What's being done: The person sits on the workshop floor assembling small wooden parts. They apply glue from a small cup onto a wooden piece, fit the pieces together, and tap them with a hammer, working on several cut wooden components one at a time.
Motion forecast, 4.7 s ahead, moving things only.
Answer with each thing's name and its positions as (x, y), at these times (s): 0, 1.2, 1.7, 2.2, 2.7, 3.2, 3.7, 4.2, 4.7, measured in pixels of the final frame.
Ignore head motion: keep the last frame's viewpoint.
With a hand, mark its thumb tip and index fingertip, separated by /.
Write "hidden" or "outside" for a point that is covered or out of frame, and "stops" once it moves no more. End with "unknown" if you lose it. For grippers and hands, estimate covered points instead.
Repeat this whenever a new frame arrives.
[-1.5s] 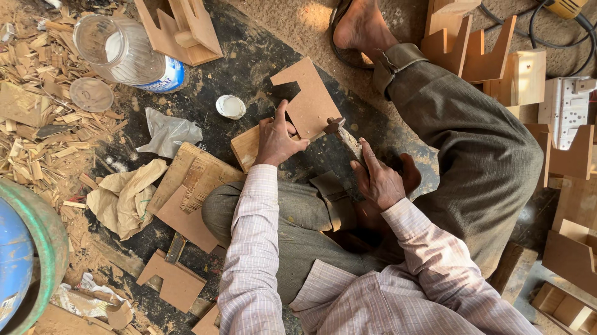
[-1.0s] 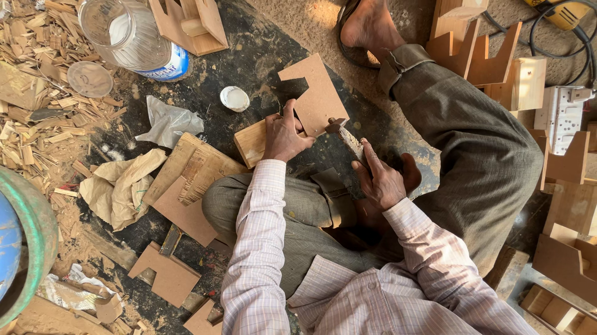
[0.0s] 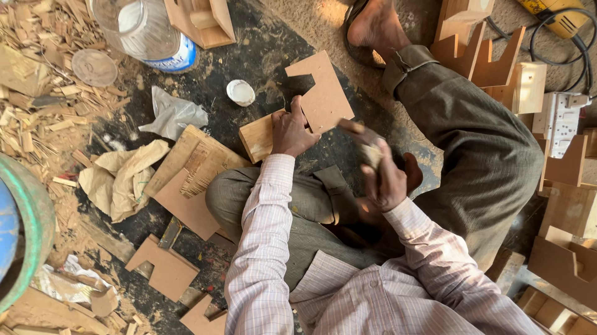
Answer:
hammer with wooden handle: (367, 147) (354, 134) (345, 136) (343, 136) (363, 124) (372, 121) (380, 122) stops
left hand: (320, 132)/(298, 95) (320, 131)/(294, 92) (323, 128)/(296, 91) (326, 126)/(298, 91) (208, 98)/(207, 92) (214, 88)/(211, 83) (299, 105)/(301, 100) (325, 114)/(322, 102) (327, 117)/(325, 107)
right hand: (364, 162)/(383, 134) (358, 156)/(372, 129) (354, 161)/(361, 133) (355, 161)/(358, 132) (365, 152)/(378, 124) (373, 149)/(385, 123) (380, 148)/(393, 122) stops

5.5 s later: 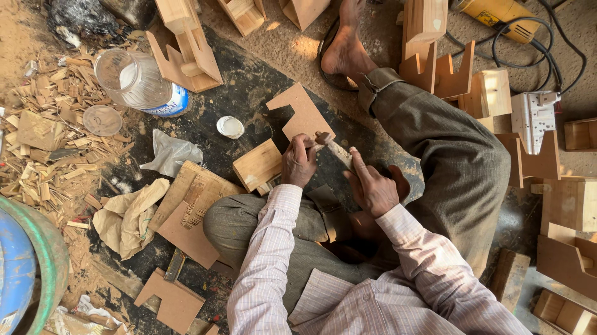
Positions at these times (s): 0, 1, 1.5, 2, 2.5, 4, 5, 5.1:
hammer with wooden handle: (340, 154) (341, 153) (346, 152) (343, 151) (337, 155) (352, 153) (336, 147) (347, 145)
left hand: (312, 146)/(307, 139) (313, 150)/(309, 137) (313, 150)/(311, 137) (301, 154)/(303, 141) stops

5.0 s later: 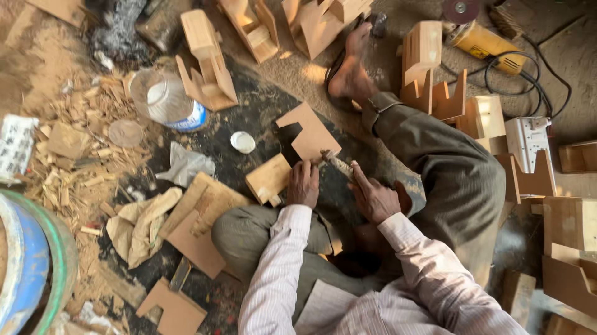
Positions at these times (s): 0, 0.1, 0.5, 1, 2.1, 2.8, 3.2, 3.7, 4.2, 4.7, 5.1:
hammer with wooden handle: (341, 167) (351, 164) (361, 171) hidden (333, 147) stops
wooden toy truck assembly: (293, 158) (291, 159) (291, 157) (298, 159) (305, 147) (298, 141) (296, 139) (308, 123) stops
small white glue cup: (243, 142) (243, 142) (243, 142) (243, 142) (243, 142) (243, 142) (243, 142) (246, 135) (271, 156) (283, 157) (281, 156)
left hand: (313, 174)/(314, 160) (312, 173)/(313, 159) (321, 162)/(292, 125) (294, 172)/(275, 140) (283, 177)/(268, 167) (292, 176)/(282, 171) (263, 157)/(227, 152) (257, 137)/(228, 123) (285, 149)/(264, 140) (291, 152)/(275, 141) (289, 148)/(265, 137)
right hand: (352, 194)/(354, 170) (354, 186)/(363, 162) (355, 180)/(366, 169) (332, 197)/(358, 138) (328, 151)/(292, 113) (321, 129)/(285, 103) (334, 141)/(306, 104) (328, 169)/(317, 141) (307, 170)/(278, 152) (310, 174)/(286, 165) (315, 182)/(300, 163)

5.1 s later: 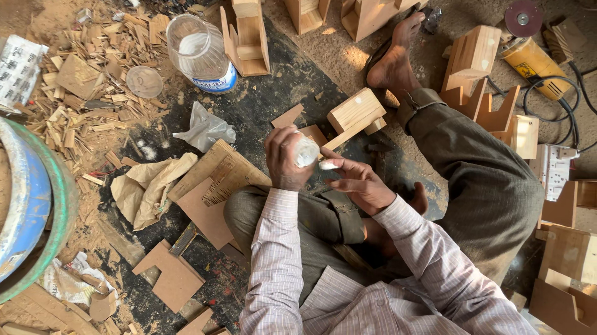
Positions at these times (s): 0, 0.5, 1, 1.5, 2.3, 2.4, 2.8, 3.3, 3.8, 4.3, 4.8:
small white glue cup: (305, 152) (288, 146) (290, 143) (290, 143) (290, 141) (291, 141) (290, 141) (291, 140) (293, 140) (311, 144) (315, 145)
left hand: (316, 146)/(298, 133) (301, 142)/(280, 127) (302, 141)/(281, 126) (305, 142)/(281, 125) (303, 139)/(282, 123) (303, 140)/(283, 124) (303, 140)/(283, 123) (303, 140)/(284, 122) (304, 139)/(286, 122) (323, 142)/(307, 126) (323, 144)/(310, 127)
right hand: (337, 186)/(326, 164) (314, 183)/(318, 151) (322, 185)/(322, 150) (316, 187)/(322, 148) (321, 180)/(330, 141) (323, 177)/(332, 138) (339, 173)/(332, 145) (333, 178)/(334, 143) (323, 184)/(322, 151) (350, 168)/(329, 144) (330, 159)/(314, 147)

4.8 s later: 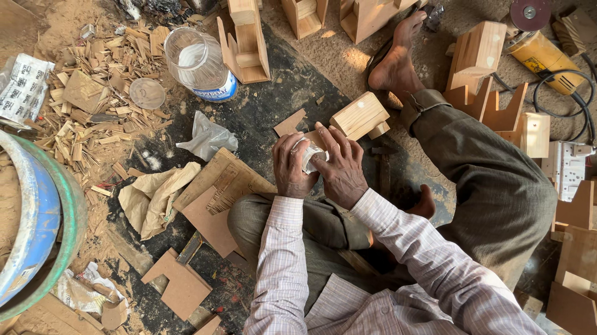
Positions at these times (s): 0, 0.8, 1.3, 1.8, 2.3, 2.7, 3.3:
small white glue cup: (312, 158) (292, 152) (291, 150) (292, 149) (291, 149) (293, 149) (310, 151)
left hand: (321, 155)/(307, 140) (305, 149)/(284, 135) (306, 147)/(283, 132) (306, 145)/(283, 132) (306, 145)/(283, 132) (307, 146)/(285, 131) (318, 151)/(308, 132)
right hand: (329, 170)/(312, 158) (333, 175)/(326, 144) (326, 180)/(315, 151) (328, 180)/(312, 146) (327, 180)/(313, 148) (328, 182)/(324, 152) (336, 192)/(323, 164)

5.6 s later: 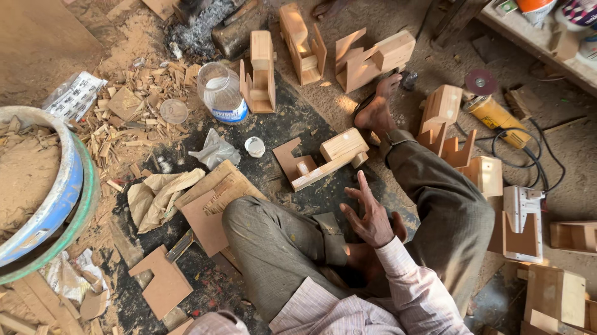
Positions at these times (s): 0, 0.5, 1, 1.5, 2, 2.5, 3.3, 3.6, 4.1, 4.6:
wooden toy truck assembly: (325, 159) (325, 159) (325, 159) (325, 159) (325, 159) (325, 159) (337, 153) stops
notched brown MDF panel: (206, 223) (206, 223) (206, 223) (206, 216) (199, 227) (246, 171) (298, 160) stops
right hand: (342, 207)/(364, 171) (343, 208)/(364, 173) (344, 208)/(359, 174) (342, 208)/(357, 173) (345, 209)/(358, 175) (340, 173)/(352, 143) (316, 174)/(321, 135) (317, 174)/(320, 137) (316, 175)/(318, 143) (316, 175)/(318, 142)

